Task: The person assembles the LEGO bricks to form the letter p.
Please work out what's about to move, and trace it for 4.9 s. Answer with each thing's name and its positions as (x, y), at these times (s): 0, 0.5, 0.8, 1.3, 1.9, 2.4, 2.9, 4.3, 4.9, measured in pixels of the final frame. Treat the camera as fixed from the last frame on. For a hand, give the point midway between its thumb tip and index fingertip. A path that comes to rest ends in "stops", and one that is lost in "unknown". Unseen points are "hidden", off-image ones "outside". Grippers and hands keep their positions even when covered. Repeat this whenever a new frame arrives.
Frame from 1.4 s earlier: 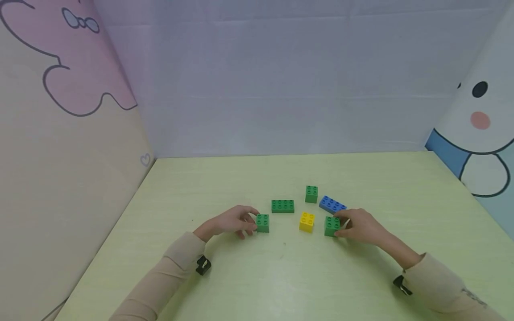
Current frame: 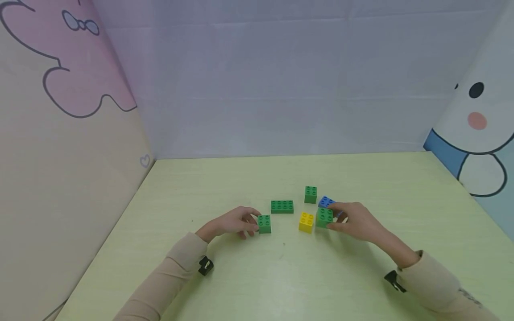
green 2x2 brick: (324, 218) (321, 217) (317, 215) (310, 213) (304, 212) (297, 211) (292, 212) (277, 212) (271, 213)
right hand: (326, 219) (322, 218) (319, 216) (312, 214) (305, 213) (300, 212) (294, 213) (277, 214) (271, 213)

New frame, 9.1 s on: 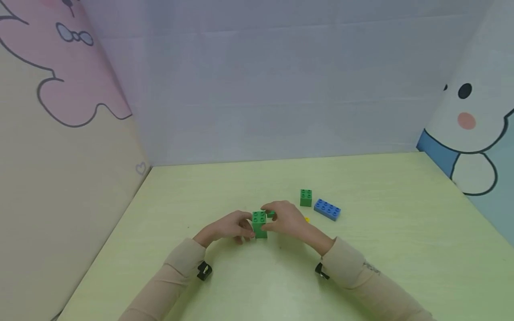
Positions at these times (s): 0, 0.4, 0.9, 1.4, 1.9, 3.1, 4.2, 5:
left hand: (256, 231) (257, 231) (259, 228) (258, 228) (257, 230) (259, 228) (258, 229) (252, 217)
right hand: (260, 219) (266, 218) (271, 219) (284, 217) (295, 214) (323, 209) (330, 213) (331, 214)

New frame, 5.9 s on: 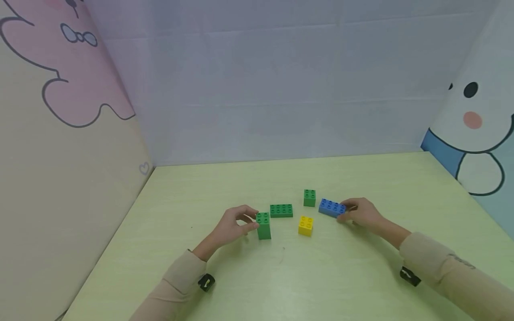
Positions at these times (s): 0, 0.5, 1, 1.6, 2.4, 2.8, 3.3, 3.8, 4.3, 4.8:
blue 2x4 brick: (333, 209) (334, 206) (332, 207) (330, 208) (329, 208) (326, 210) (322, 210) (314, 211) (307, 209) (300, 210)
right hand: (337, 213) (339, 210) (338, 210) (336, 211) (336, 211) (332, 212) (328, 212) (321, 213) (313, 211) (307, 212)

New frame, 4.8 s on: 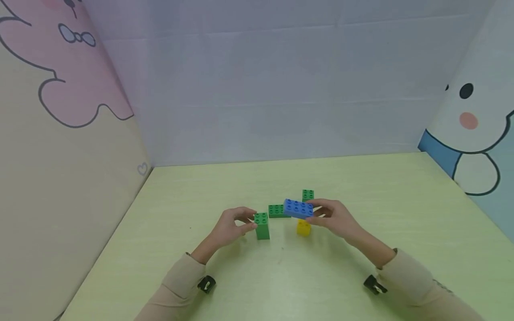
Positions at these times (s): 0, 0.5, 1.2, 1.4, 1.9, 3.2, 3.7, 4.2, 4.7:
blue 2x4 brick: (298, 210) (291, 212) (282, 212) (281, 212) (277, 213) (269, 215) stops
right hand: (305, 212) (297, 214) (289, 215) (287, 215) (282, 216) (275, 217) (274, 216) unknown

